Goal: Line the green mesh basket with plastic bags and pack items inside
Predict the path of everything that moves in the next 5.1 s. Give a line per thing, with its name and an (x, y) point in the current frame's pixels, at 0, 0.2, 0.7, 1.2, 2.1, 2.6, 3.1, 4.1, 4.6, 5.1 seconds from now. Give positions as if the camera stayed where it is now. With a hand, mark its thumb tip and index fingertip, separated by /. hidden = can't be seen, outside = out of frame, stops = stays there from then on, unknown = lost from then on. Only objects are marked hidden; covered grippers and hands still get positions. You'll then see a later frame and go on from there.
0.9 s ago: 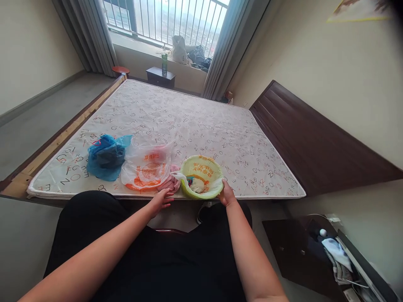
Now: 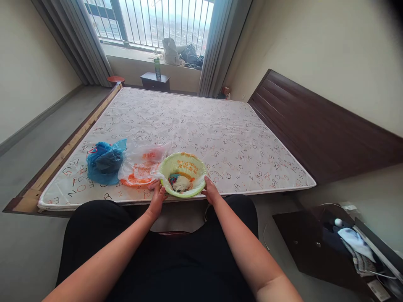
green mesh basket: (183, 175) (182, 176) (182, 176) (183, 175) (183, 177) (183, 179) (182, 183) (186, 188) (191, 201) (191, 197)
white plastic bag with orange print: (183, 175) (182, 176) (182, 176) (183, 175) (183, 177) (183, 179) (183, 182) (186, 187) (189, 197) (189, 193)
small blue cloth item: (173, 178) (173, 179) (173, 179) (174, 178) (175, 178) (176, 179) (178, 178) (184, 178) (190, 184) (188, 183)
left hand: (164, 185)/(164, 179) (166, 187)/(165, 180) (166, 186)/(163, 178) (167, 186)/(164, 178) (166, 189)/(165, 180) (165, 189)/(164, 179) (164, 190)/(162, 182) (166, 192)/(165, 185) (170, 195)/(172, 186) (170, 195)/(173, 185)
right hand: (205, 175)/(200, 176) (204, 175)/(199, 174) (203, 175)/(199, 174) (210, 175)/(203, 176) (213, 177)/(215, 178) (203, 179)/(204, 180) (214, 180)/(216, 180) (213, 174)/(213, 174) (202, 176)/(205, 176) (205, 167)/(204, 164)

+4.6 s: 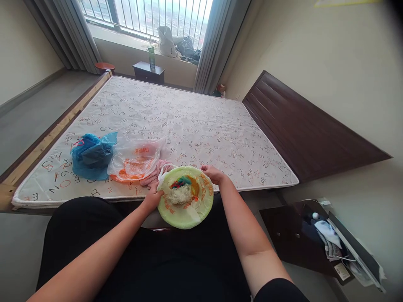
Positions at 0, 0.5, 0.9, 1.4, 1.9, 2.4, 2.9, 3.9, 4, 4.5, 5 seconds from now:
green mesh basket: (185, 197) (186, 194) (188, 200) (186, 184) (187, 183) (191, 185) (187, 181) (184, 174) stops
white plastic bag with orange print: (184, 194) (184, 189) (186, 195) (185, 179) (187, 179) (191, 179) (187, 174) (188, 169) stops
small blue cloth item: (184, 180) (183, 179) (185, 184) (181, 178) (181, 179) (184, 179) (180, 177) (177, 173) (176, 172) (177, 174) (177, 176)
left hand: (164, 191)/(166, 183) (164, 191)/(167, 181) (166, 194)/(170, 184) (170, 187)/(168, 181) (169, 187)/(167, 182) (171, 188)/(168, 188) (169, 186)/(169, 186) (170, 185)/(169, 184) (171, 185)/(170, 184) (173, 186)/(173, 185) (177, 191)/(176, 189)
right hand: (197, 173)/(200, 173) (200, 164)/(198, 161) (186, 170)/(193, 170) (188, 158)/(184, 153) (206, 168)/(205, 170) (211, 169)/(213, 171) (214, 172)/(213, 173) (207, 188)/(207, 185) (204, 186)/(205, 185) (202, 183)/(206, 182) (206, 182)/(207, 184)

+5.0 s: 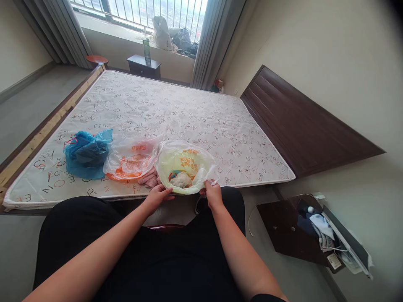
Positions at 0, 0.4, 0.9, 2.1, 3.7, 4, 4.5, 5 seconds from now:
green mesh basket: (183, 172) (182, 172) (180, 170) (178, 169) (209, 174) stops
left hand: (175, 188)/(174, 186) (174, 186)/(173, 185) (174, 185)/(172, 184) (168, 183)/(174, 185) (168, 183)/(166, 184) (164, 158)/(164, 158) (149, 144)/(152, 150) (135, 142)/(138, 150)
right hand: (204, 179)/(205, 182) (201, 181)/(204, 184) (209, 180)/(206, 189) (177, 189)/(175, 190) (220, 172)/(220, 176) (226, 166)/(220, 167) (246, 158)/(241, 160) (243, 159)/(240, 161)

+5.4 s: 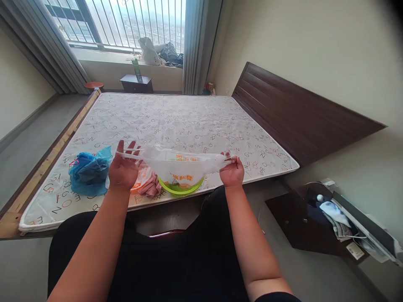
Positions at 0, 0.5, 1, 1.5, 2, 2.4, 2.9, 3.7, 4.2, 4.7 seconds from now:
white plastic bag with orange print: (181, 168) (183, 173) (188, 182) (187, 186) (183, 186) (182, 186) (182, 182) (178, 185) (177, 188) (179, 181)
left hand: (119, 150)/(123, 141) (139, 150)/(134, 140) (180, 160)/(170, 159) (188, 181)/(186, 178) (190, 181)/(193, 174) (193, 188)/(191, 188) (192, 187)/(186, 195) (184, 176)/(182, 176) (183, 187)/(183, 186) (179, 184)/(182, 185)
right hand: (237, 156)/(234, 163) (230, 152)/(225, 147) (196, 162)/(199, 158) (192, 161)/(194, 164) (189, 165)/(189, 166) (180, 167)/(181, 168) (186, 171)/(183, 167) (182, 185)/(180, 188) (186, 177)/(179, 175) unknown

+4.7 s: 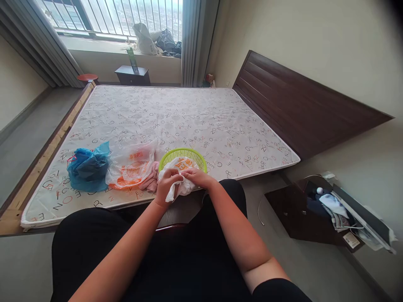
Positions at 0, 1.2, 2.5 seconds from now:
white plastic bag with orange print: (180, 176) (183, 170) (186, 168)
left hand: (180, 180)/(183, 181) (171, 194)/(173, 196) (181, 194)/(174, 205)

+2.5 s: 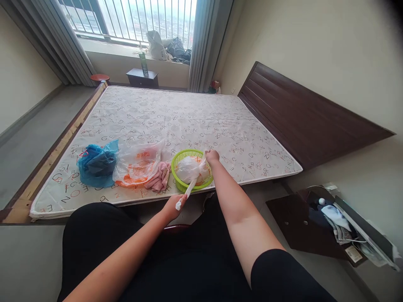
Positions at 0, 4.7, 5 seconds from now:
white plastic bag with orange print: (192, 169) (49, 198) (49, 198)
white plastic bag with orange print: (138, 165) (136, 157) (170, 174)
left hand: (187, 195)/(179, 205) (133, 151)/(132, 151) (173, 213)/(173, 212)
right hand: (204, 152)/(206, 154) (220, 186)/(218, 189) (203, 178)/(187, 177)

